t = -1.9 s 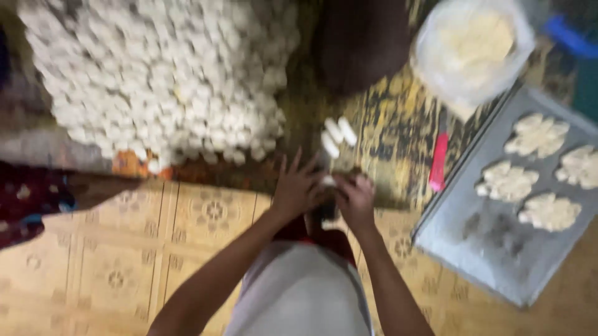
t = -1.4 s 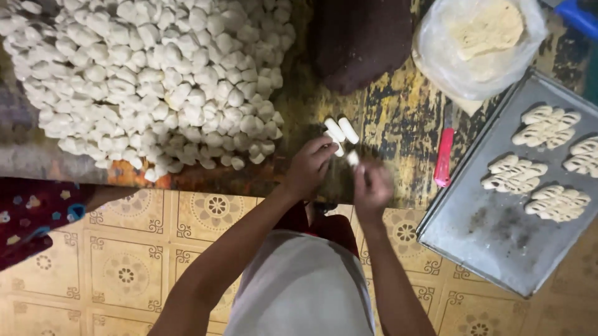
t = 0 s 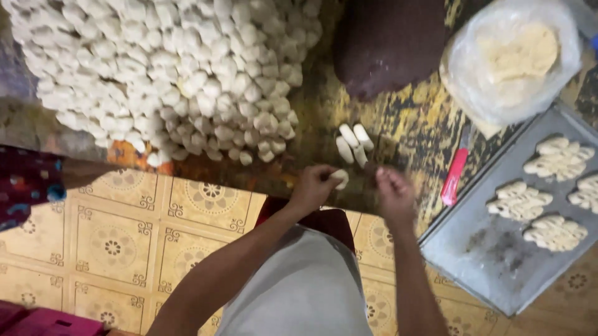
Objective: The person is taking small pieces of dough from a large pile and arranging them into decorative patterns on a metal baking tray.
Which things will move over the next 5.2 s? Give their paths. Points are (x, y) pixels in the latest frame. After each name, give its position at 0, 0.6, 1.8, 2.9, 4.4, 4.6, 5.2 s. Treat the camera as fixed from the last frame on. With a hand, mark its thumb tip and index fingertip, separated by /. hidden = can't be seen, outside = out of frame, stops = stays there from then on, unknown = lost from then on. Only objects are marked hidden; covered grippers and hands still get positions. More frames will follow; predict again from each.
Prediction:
small dough piece: (339, 178) (336, 176) (337, 182) (338, 183) (339, 162) (343, 169) (343, 169)
left hand: (342, 180)/(343, 172) (336, 180)/(339, 173) (331, 191)/(337, 175) (334, 195)/(338, 178) (320, 202)/(324, 185) (286, 170)/(286, 157) (295, 169)/(302, 152)
right hand: (379, 175)/(375, 178) (347, 200)/(345, 186) (346, 179)/(344, 176) (336, 189)/(341, 179) (340, 171)/(345, 165) (356, 182)/(365, 179) (410, 89)/(419, 81)

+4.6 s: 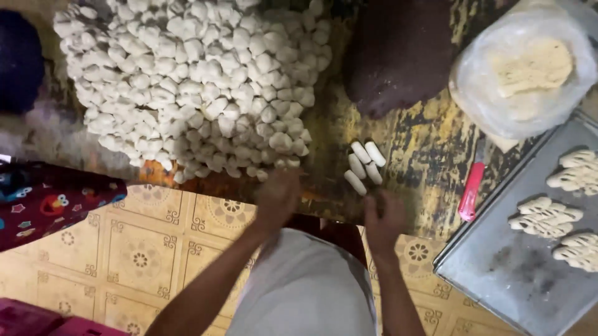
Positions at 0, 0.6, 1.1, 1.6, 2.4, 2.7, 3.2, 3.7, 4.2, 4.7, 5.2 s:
small dough piece: hidden (305, 175) (348, 201) (349, 202) (349, 212) (348, 207) (352, 208) (351, 212) (350, 213) (356, 187) (375, 189)
left hand: (299, 184)/(299, 172) (307, 183)/(314, 166) (349, 201)/(348, 196) (350, 203)/(349, 196) (343, 218)/(350, 206) (345, 217)/(346, 199) (352, 212)/(346, 201) (351, 220)/(355, 202) (350, 219)/(352, 206) (349, 207)/(355, 190) (372, 215)/(372, 184)
right hand: (368, 196)/(377, 192) (420, 103)/(429, 95) (382, 194)/(384, 198) (353, 227)/(349, 215) (349, 220)/(355, 213) (347, 214)/(355, 214) (354, 212)/(359, 209) (355, 221)/(362, 216) (354, 218)/(355, 207) (362, 227)/(363, 221) (391, 201)/(396, 199)

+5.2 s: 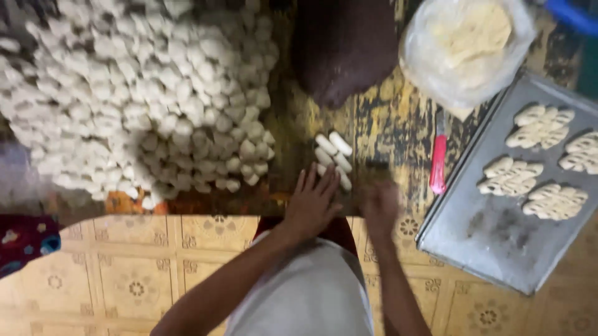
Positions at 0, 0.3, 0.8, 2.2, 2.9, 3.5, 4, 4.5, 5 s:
red-handled knife: (439, 159) (438, 148) (366, 199) (346, 208) (346, 199) (337, 197) (330, 198) (365, 184) (400, 169)
left hand: (344, 205)/(340, 174) (346, 160)/(348, 140) (342, 168)/(345, 147) (340, 172)/(345, 155) (333, 172)/(335, 154) (325, 169)/(327, 151) (323, 170)/(325, 152) (320, 169)/(322, 150) (315, 177)/(334, 137)
right hand: (362, 187)/(367, 185) (430, 155)/(444, 149) (360, 204)/(360, 199) (338, 227)/(339, 199) (332, 215)/(333, 187) (325, 213)/(327, 185) (319, 216)/(320, 186) (316, 188)/(323, 159) (386, 185)/(412, 162)

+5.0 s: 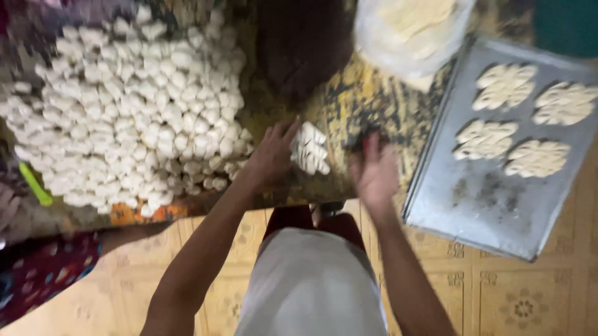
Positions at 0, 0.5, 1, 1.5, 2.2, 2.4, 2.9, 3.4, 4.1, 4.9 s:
red-handled knife: (372, 147) (368, 162) (368, 162) (368, 162) (368, 162) (368, 162) (371, 163) (385, 122) (386, 134) (386, 134)
cluster of dough rolls: (310, 148) (326, 149) outside (422, 22) (448, 201) (466, 198) (459, 196) stops
small dough piece: hidden hidden hidden hidden hidden hidden hidden hidden (259, 148) (313, 150)
left hand: (289, 163)/(298, 122) (321, 164)/(336, 122) outside (430, 1)/outside (481, 185)/(482, 185) (511, 193)/(512, 171) (338, 164)/(342, 154) (205, 91)/(209, 72) (264, 150)/(260, 148) (314, 152)/(311, 148)
right hand: (353, 159)/(373, 133) (314, 173)/(329, 143) (415, 138)/(444, 123) (408, 152)/(416, 139) (470, 225)/(489, 213) (464, 225)/(484, 216) (386, 174)/(381, 161) (356, 125)/(372, 112) (285, 95)/(293, 96) (317, 173)/(313, 163)

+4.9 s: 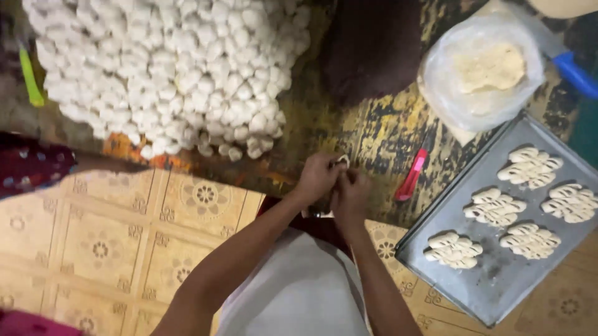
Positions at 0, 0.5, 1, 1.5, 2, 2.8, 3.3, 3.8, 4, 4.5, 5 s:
small dough piece: (342, 161) (344, 168) (342, 171) (340, 167) (342, 168) (334, 171) (316, 121) (322, 122) stops
small dough piece: hidden hidden hidden hidden hidden hidden hidden (296, 152) (314, 158) (332, 165) (329, 166)
left hand: (345, 165)/(343, 160) (341, 178)/(345, 160) (338, 176)/(339, 163) (336, 170)/(338, 158) (340, 172)/(342, 157) (337, 176)/(334, 168) (288, 57)/(291, 45) (297, 152)/(300, 139) (313, 159)/(315, 151) (334, 172)/(329, 163) (324, 176)/(324, 160)
right hand: (337, 185)/(337, 174) (346, 173)/(347, 171) (342, 181)/(349, 173) (344, 174)/(346, 163) (347, 178)/(348, 167) (339, 181)/(339, 168) (315, 122)/(321, 119) (337, 97)/(340, 97) (335, 127)/(339, 128) (327, 189)/(330, 174) (327, 173)/(332, 171)

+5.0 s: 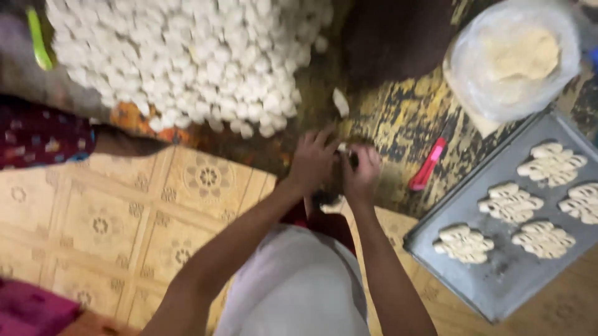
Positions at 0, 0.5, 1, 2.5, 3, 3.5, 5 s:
small dough piece: (343, 148) (340, 156) (343, 151) (353, 106) stops
small dough piece: hidden hidden hidden (332, 48) (341, 149) (345, 157) (343, 157)
left hand: (338, 156)/(340, 140) (340, 161)/(340, 149) (342, 152)/(346, 140) (336, 50)/(335, 42) (344, 152)/(342, 146) (352, 167)/(352, 156) (345, 164)/(346, 150)
right hand: (341, 154)/(347, 152) (346, 166)/(348, 158) (347, 161)/(351, 152) (369, 76)/(381, 74) (374, 135)/(378, 135) (343, 177)/(342, 159) (349, 166)/(350, 154)

